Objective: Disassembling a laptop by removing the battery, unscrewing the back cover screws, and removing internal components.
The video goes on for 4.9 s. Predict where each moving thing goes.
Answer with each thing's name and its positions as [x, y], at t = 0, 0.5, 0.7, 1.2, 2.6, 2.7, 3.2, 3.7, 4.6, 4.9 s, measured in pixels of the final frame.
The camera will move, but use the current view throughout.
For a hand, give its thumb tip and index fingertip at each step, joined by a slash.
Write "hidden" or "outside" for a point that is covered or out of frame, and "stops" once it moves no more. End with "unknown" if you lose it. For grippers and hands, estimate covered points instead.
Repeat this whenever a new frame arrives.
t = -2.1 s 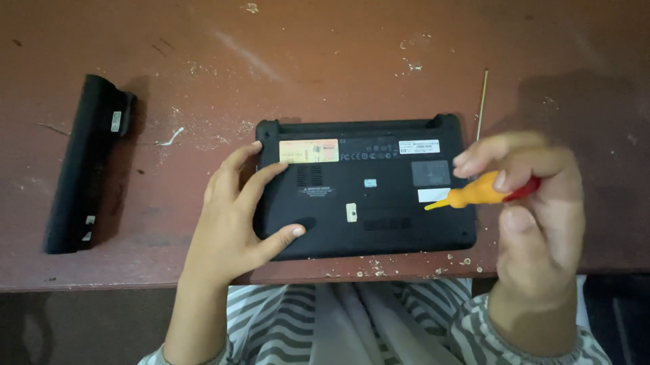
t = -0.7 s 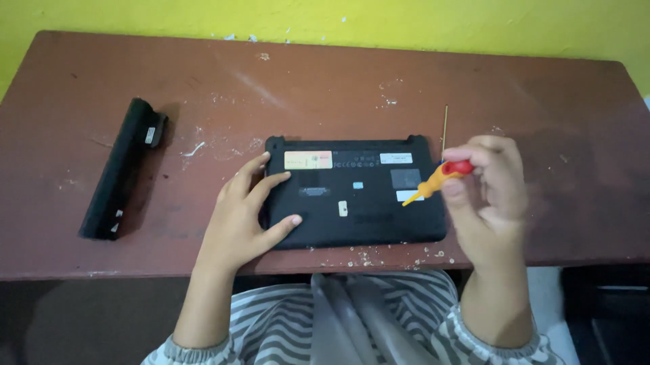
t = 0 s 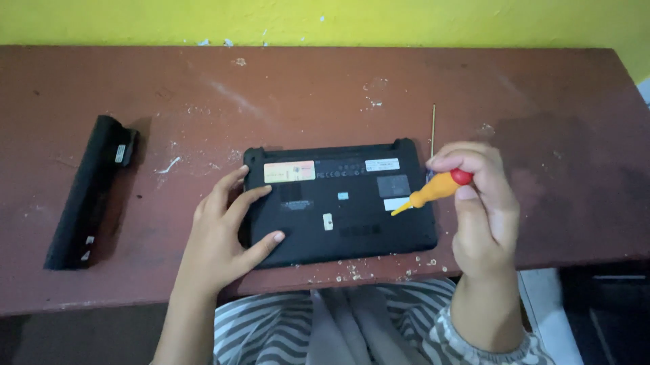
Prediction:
yellow screwdriver with red cap: [433, 191] [424, 179] [425, 179] [436, 181] [361, 175] [361, 175] [339, 200] [323, 199] [347, 192] [332, 190]
left hand: [281, 233]/[267, 188] [283, 233]/[269, 186] [283, 231]/[270, 185] [285, 231]/[271, 185] [282, 229]/[267, 184] [283, 229]/[267, 184] [283, 229]/[267, 184] [281, 230]/[266, 185] [364, 211]/[334, 193] [356, 207]/[346, 178]
right hand: [465, 180]/[436, 168] [443, 184]/[434, 165] [450, 175]/[440, 163] [467, 177]/[468, 163] [367, 172]/[384, 146] [368, 172]/[387, 146] [324, 214]/[343, 180] [333, 200]/[327, 196] [342, 182]/[359, 150] [335, 175]/[334, 165]

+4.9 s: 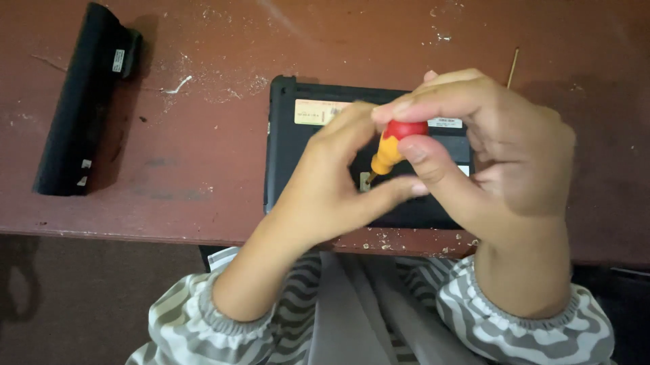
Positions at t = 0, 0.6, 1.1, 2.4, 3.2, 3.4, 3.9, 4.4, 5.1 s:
yellow screwdriver with red cap: [390, 150] [396, 151] [399, 152] [400, 158] [400, 149] [463, 150] [541, 156] [537, 161] [516, 166]
left hand: [415, 177]/[407, 135] [422, 164]/[385, 161] [407, 166]/[387, 151] [408, 160]/[392, 146] [412, 167]/[400, 143] [422, 212]/[398, 120] [398, 213]/[372, 178] stops
right hand: [404, 132]/[405, 116] [395, 132]/[417, 118] [394, 140]/[392, 118] [425, 150]/[375, 117] [431, 140]/[382, 107] [518, 163]/[448, 124] [607, 158]/[564, 141] [595, 164]/[558, 149] [543, 171]/[540, 140]

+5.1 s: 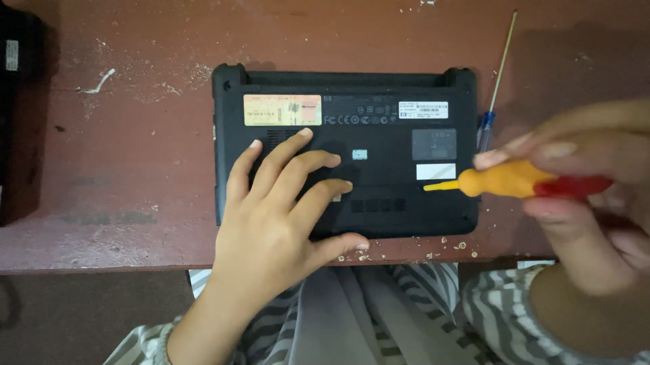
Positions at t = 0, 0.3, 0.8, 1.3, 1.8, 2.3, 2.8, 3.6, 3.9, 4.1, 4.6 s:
yellow screwdriver with red cap: [510, 181] [516, 171] [509, 174] [588, 126] [554, 113] [539, 115] stops
thin screwdriver with blue handle: [496, 89] [496, 89] [496, 89] [496, 89] [496, 89] [596, 99] [570, 206] [571, 200] [556, 243] [553, 203] [548, 273]
right hand: [544, 190]/[541, 150] [569, 177]/[552, 166] [572, 185]/[540, 175] [634, 107]/[593, 103] [521, 156]/[529, 140] [603, 148]/[569, 142] outside/[624, 229] outside [643, 240]/[559, 228] [617, 205]/outside [616, 287]/outside

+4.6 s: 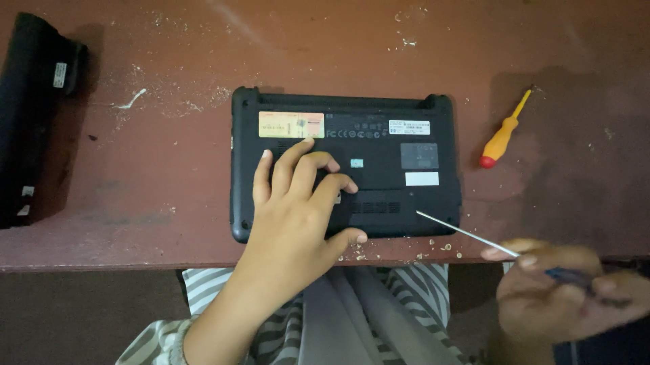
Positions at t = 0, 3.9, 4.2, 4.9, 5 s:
thin screwdriver with blue handle: [513, 253] [454, 141] stops
small black memory cover: [379, 207] [38, 132] [48, 133] stops
left hand: [360, 240]/[349, 193] [126, 196]/[81, 174] [137, 200]/[92, 172] [343, 245]/[338, 212] [340, 247]/[340, 211]

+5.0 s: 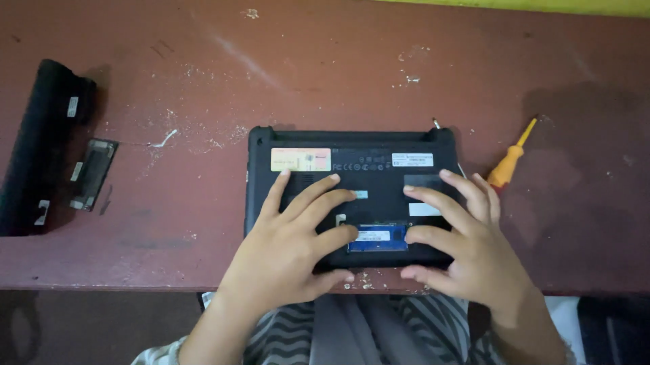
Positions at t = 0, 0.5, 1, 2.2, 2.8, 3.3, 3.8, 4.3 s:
blue RAM module: [378, 238] [378, 238] [384, 238] [52, 191] [92, 172] [89, 179] stops
left hand: [350, 274]/[349, 239] [348, 265]/[353, 235] [369, 235]/[362, 228] [18, 210]/[14, 204] [68, 185]/[58, 174] [308, 295]/[284, 203] [307, 290]/[267, 179] [318, 252]/[249, 163]
right hand: [400, 270]/[415, 245] [391, 268]/[412, 238] [405, 266]/[442, 219] [427, 253]/[468, 226] [428, 258]/[472, 228] [521, 256]/[541, 240] [426, 287]/[471, 232] [416, 279]/[456, 218]

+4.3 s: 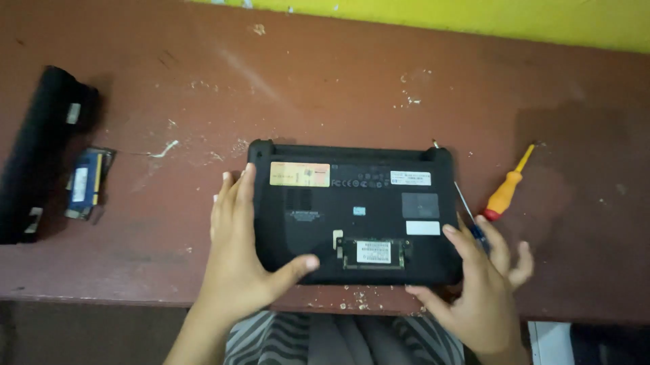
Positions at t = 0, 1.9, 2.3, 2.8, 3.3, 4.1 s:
black laptop: [353, 215] [351, 246] [348, 244] [350, 241] [357, 217] [370, 214]
yellow screwdriver with red cap: [509, 187] [580, 235] [564, 211] [562, 216] [542, 199] [547, 150]
left hand: [314, 261]/[250, 170] [270, 283]/[243, 224] [272, 280]/[246, 222] [268, 278]/[244, 220] [266, 256]/[241, 196] [268, 255]/[244, 197]
right hand: [410, 292]/[450, 232] outside/[603, 207] outside/[574, 188] [599, 204]/[532, 202] [491, 235]/[565, 128] [627, 138]/[626, 22]

